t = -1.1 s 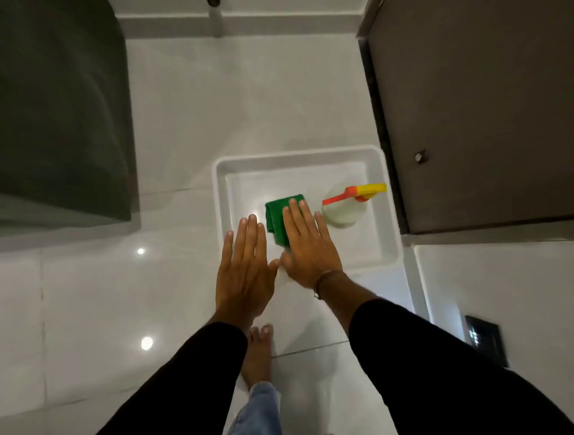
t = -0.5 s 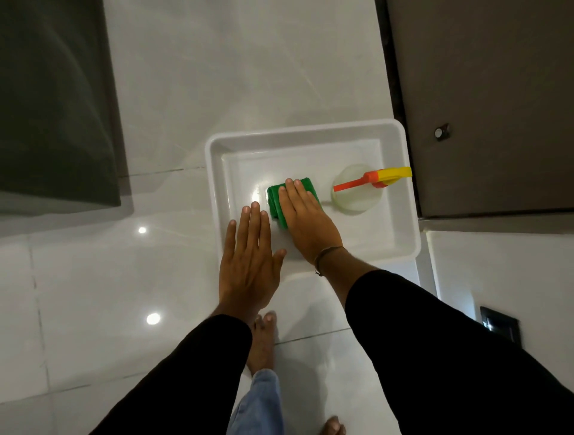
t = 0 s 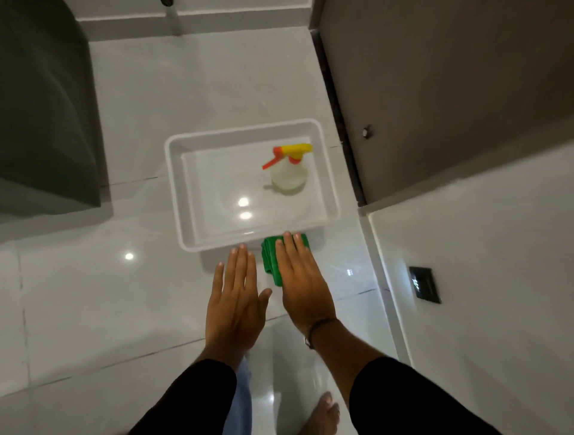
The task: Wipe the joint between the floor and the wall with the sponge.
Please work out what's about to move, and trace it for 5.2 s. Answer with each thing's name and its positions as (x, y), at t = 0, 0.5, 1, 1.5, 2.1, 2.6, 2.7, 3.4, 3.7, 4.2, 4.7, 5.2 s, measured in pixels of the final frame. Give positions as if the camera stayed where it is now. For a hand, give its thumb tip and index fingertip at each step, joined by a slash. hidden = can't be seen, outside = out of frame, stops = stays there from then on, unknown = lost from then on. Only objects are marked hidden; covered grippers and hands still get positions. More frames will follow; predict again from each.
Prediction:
green cleaning sponge cloth: (283, 257) (349, 329) (354, 270) (358, 265) (363, 280) (379, 338) (385, 355) (358, 262) (376, 322) (362, 276) (379, 339) (358, 263)
left hand: (269, 293)/(247, 262) (327, 338)/(311, 310) (320, 287)/(311, 266) stops
right hand: (292, 281)/(288, 250) (353, 347)/(350, 317) (360, 282)/(356, 263) (355, 274)/(359, 257) (364, 292)/(365, 272) (375, 350)/(382, 332) (380, 366)/(387, 347) (360, 276)/(361, 256) (371, 332)/(378, 315) (362, 286)/(365, 267) (374, 348)/(382, 331) (365, 280)/(364, 258)

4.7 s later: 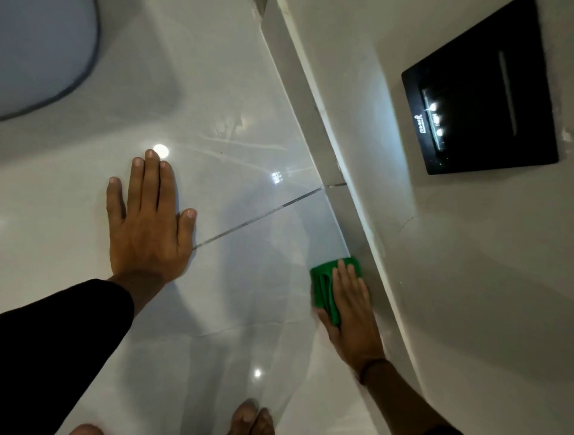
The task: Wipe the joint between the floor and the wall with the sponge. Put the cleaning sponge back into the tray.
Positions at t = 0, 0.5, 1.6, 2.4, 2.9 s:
green cleaning sponge cloth: (334, 286) (275, 137) (331, 273) (178, 269) hidden
right hand: (326, 304)/(339, 269) (296, 176)/(286, 124) (334, 293)/(337, 259) (257, 334)/(209, 176) unknown

